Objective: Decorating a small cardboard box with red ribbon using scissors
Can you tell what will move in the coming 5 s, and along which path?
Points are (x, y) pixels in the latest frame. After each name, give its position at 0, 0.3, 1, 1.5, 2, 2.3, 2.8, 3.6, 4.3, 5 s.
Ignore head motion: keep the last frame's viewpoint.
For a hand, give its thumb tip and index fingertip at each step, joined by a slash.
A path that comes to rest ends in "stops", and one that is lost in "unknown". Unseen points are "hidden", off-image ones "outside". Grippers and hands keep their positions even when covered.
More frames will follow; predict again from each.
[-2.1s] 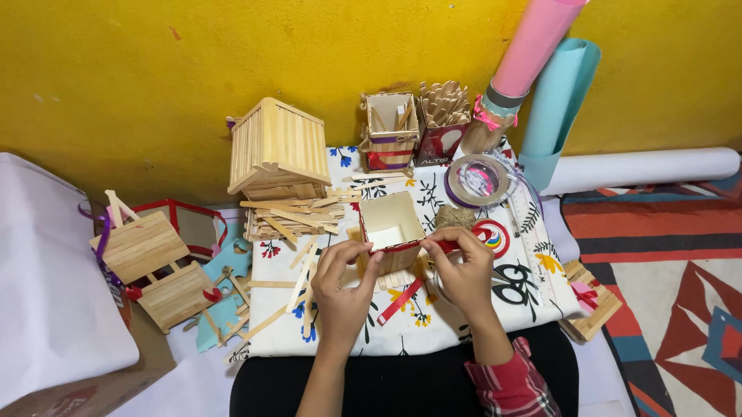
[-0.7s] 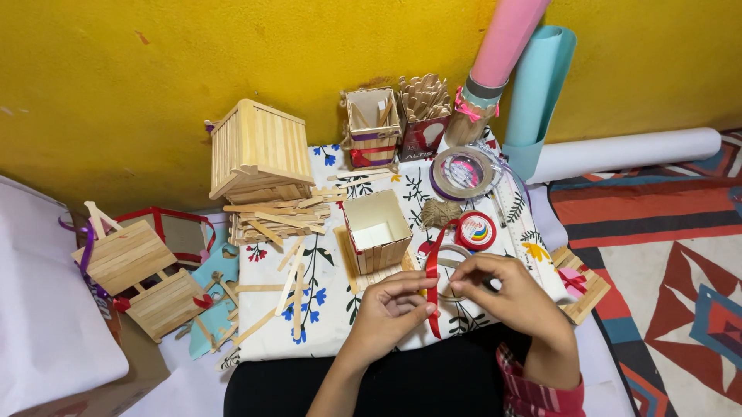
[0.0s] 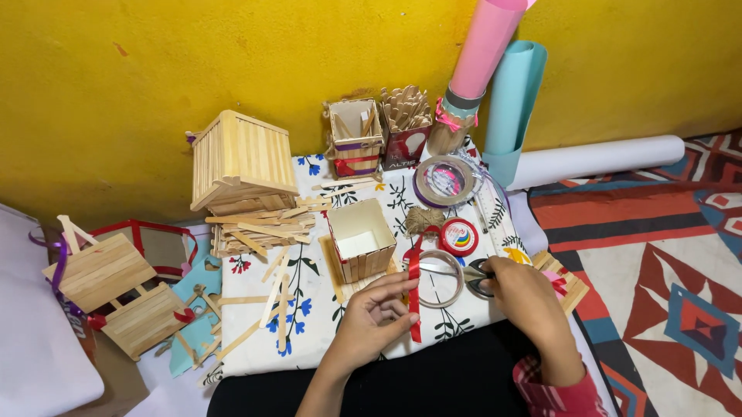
black-handled scissors: (471, 276) (518, 270) (497, 302) (468, 316) (466, 317) (463, 320) (462, 318) (463, 320) (460, 319) (454, 319)
thin white tape roll: (436, 279) (461, 273) (473, 339) stops
long red ribbon trailing from spool: (414, 284) (415, 287) (412, 286) (423, 293) stops
left hand: (416, 322)/(419, 286) (414, 323)/(419, 286) (412, 321)/(415, 282) (414, 338)/(425, 299) (413, 340)/(423, 296) (421, 344)/(433, 301) stops
right hand: (487, 285)/(489, 274) (533, 283)/(536, 259) (483, 326)/(484, 294) (488, 352)/(504, 322) (488, 352)/(498, 323) (487, 357)/(494, 325) (486, 353)/(493, 324) (489, 356)/(492, 324) (483, 352)/(496, 322) (474, 353)/(480, 323)

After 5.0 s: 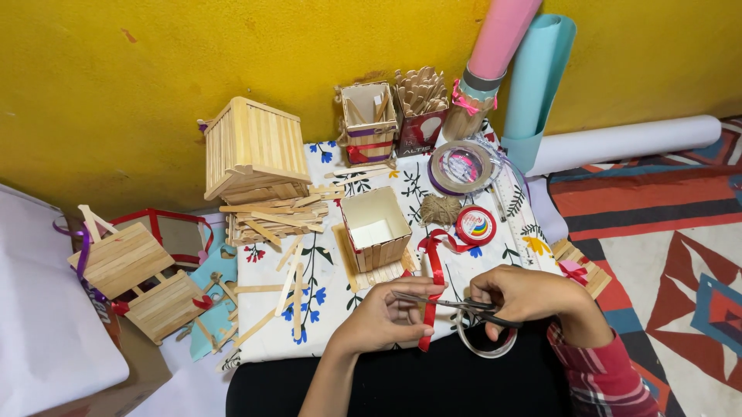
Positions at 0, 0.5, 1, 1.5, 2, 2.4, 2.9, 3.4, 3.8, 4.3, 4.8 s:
black-handled scissors: (466, 308) (499, 277) (484, 270) stops
thin white tape roll: (486, 329) (486, 329) (486, 329) (486, 329) (486, 329) (483, 326) (465, 282) (456, 252) (431, 271) (413, 295) (423, 299)
long red ribbon trailing from spool: (436, 286) (417, 241) stops
short red ribbon piece: hidden (403, 307) (403, 301) (398, 300) (400, 287) (403, 280) (394, 294) (382, 286) (366, 298) stops
left hand: (429, 334)/(441, 294) (406, 317)/(416, 274) (408, 315)/(401, 265) (405, 321)/(401, 265) (376, 304)/(372, 283) (388, 306)/(378, 300) (363, 315)/(361, 315) (368, 288)/(362, 279) (408, 287)/(392, 256) (394, 287)/(386, 272) (396, 291)/(400, 288)
right hand: (487, 342)/(493, 313) (524, 292)/(534, 289) (509, 282)/(507, 264) (417, 303)/(414, 293) (440, 263)/(440, 258) (468, 316)/(461, 297) (473, 261)/(475, 255) (475, 233)/(472, 229) (451, 267)/(452, 245) (435, 326)/(443, 323) (450, 306)/(426, 301)

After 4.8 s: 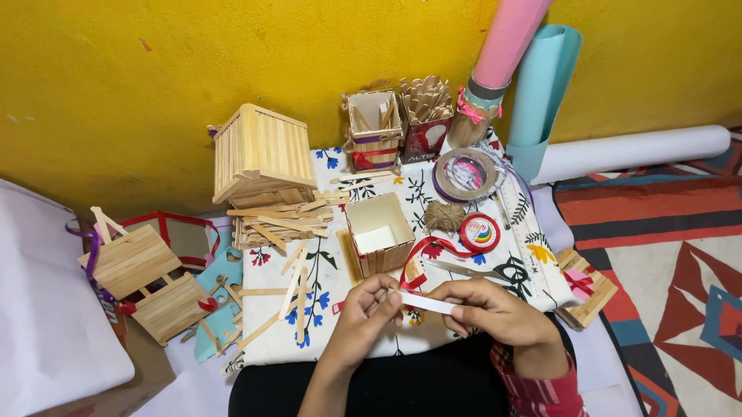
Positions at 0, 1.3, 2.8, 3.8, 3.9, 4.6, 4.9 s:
black-handled scissors: (494, 275) (494, 275) (500, 274) (521, 304) (515, 302) (513, 302) (519, 299)
thin white tape roll: (425, 305) (434, 327) (442, 303) (441, 314) stops
left hand: (399, 296)/(403, 293) (418, 320)/(415, 347) (443, 312)/(431, 274) (444, 319)/(443, 285) stops
right hand: (453, 312)/(429, 307) (446, 326)/(428, 331) (509, 297)/(510, 280) (539, 335)/(548, 316) (538, 327)/(557, 311) (535, 325)/(554, 311) (535, 320)/(552, 306)

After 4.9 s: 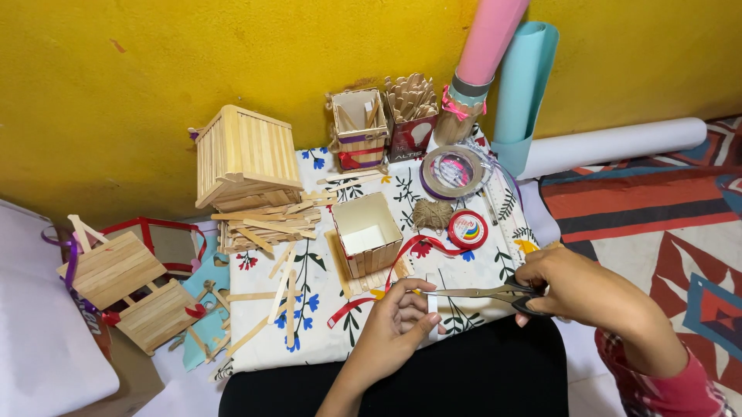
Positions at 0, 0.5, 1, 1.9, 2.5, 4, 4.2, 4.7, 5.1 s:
black-handled scissors: (501, 294) (490, 272) (467, 268) stops
thin white tape roll: (432, 310) (451, 307) (467, 292) (462, 275) stops
short red ribbon piece: (348, 307) (348, 307) (348, 307) (348, 307) (348, 307) (384, 299) (382, 299) (366, 307) (365, 304)
left hand: (435, 320)/(433, 288) (438, 319)/(431, 286) (431, 310)/(421, 275) (386, 298)/(387, 269) (387, 300)/(392, 268) (375, 306)/(379, 303) (374, 309)/(377, 307) (363, 306)/(367, 313) (361, 307)/(366, 311)
right hand: (523, 315)/(539, 301) (518, 290)/(520, 276) (482, 270)/(469, 261) (389, 275)/(392, 262) (404, 271)/(401, 269) (392, 291)/(392, 281) (397, 297)/(387, 291) (381, 315)/(381, 307) (381, 311)/(384, 305)

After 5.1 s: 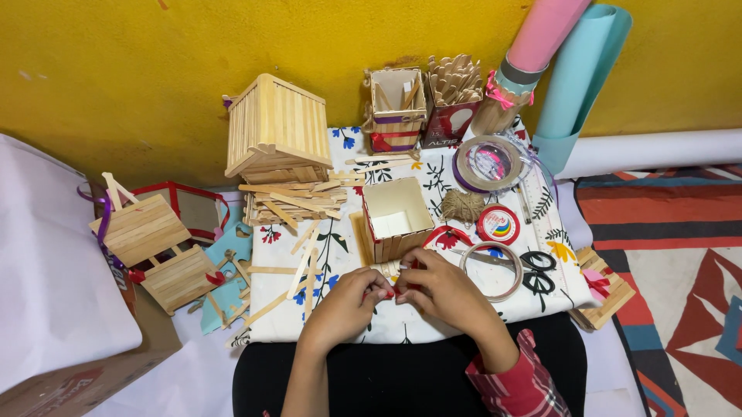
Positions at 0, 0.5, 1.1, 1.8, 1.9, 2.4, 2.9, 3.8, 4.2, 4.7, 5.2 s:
long red ribbon trailing from spool: (436, 233) (436, 233) (436, 233) (436, 233) (435, 233) (424, 255) (435, 233) (419, 264) (418, 266) (418, 264) (423, 249)
short red ribbon piece: (392, 293) (392, 285) (378, 278) (386, 271) (385, 272) (391, 276) (387, 282) (384, 270) stops
left hand: (381, 292)/(385, 297) (379, 292)/(389, 294) (380, 296)/(393, 303) (359, 290)/(374, 296) (373, 291)/(380, 296) (382, 301)/(387, 317) (372, 305)/(383, 312) (410, 298)/(409, 293) (412, 297)/(412, 293) (408, 279)/(406, 268) (432, 289)/(430, 282)
right hand: (401, 299)/(405, 293) (400, 297)/(407, 274) (407, 291)/(406, 285) (402, 297)/(406, 294) (403, 302)/(402, 297) (436, 303)/(430, 288) (395, 290)/(386, 270) (428, 278)/(428, 280) (424, 289)/(414, 270) (441, 274)/(438, 250) (445, 276)/(452, 255)

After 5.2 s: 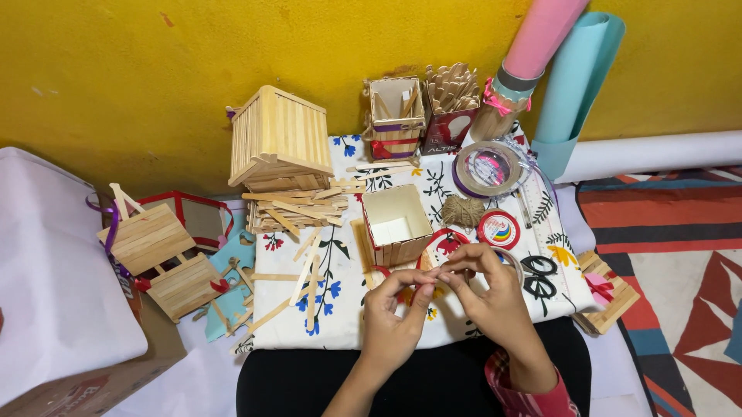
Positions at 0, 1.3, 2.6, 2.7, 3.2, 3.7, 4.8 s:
left hand: (433, 290)/(432, 284) (420, 279)/(421, 270) (431, 284)/(436, 276) stops
right hand: (446, 279)/(453, 258) (456, 273)/(458, 266) (441, 279)/(439, 280) stops

